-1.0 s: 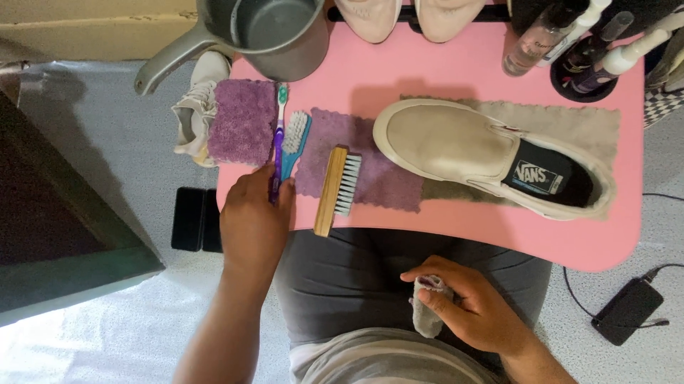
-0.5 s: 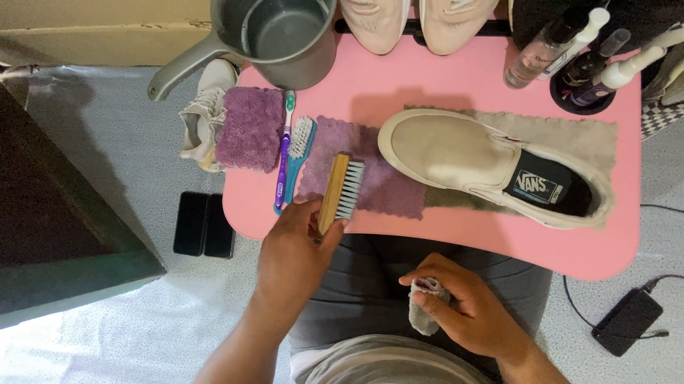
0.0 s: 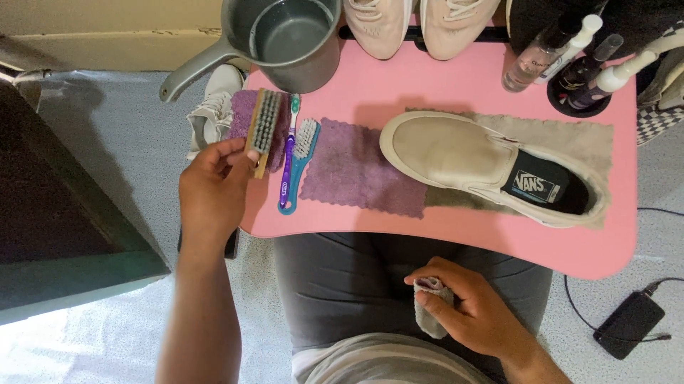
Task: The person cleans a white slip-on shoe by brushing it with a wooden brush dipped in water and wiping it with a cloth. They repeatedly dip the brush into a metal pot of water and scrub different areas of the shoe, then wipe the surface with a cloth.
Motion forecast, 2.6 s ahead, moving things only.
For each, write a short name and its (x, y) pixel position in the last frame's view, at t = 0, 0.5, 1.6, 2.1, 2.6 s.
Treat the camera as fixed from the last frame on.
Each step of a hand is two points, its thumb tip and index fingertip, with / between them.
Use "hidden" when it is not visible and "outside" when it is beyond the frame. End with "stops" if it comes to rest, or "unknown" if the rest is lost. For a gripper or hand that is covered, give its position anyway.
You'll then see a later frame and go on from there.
wooden scrub brush: (263, 131) (292, 138) stops
purple and grey two-sided cloth: (430, 308) (432, 284) (418, 252) (399, 279) (376, 266)
left hand: (254, 153)/(248, 144) (264, 175)/(263, 159) (405, 267)/(407, 261) (308, 207)/(367, 206) (354, 249)/(374, 250)
right hand: (417, 294)/(406, 285) (449, 272)/(438, 266) (441, 258)/(448, 259) (464, 257)/(471, 262) (412, 277)/(402, 242)

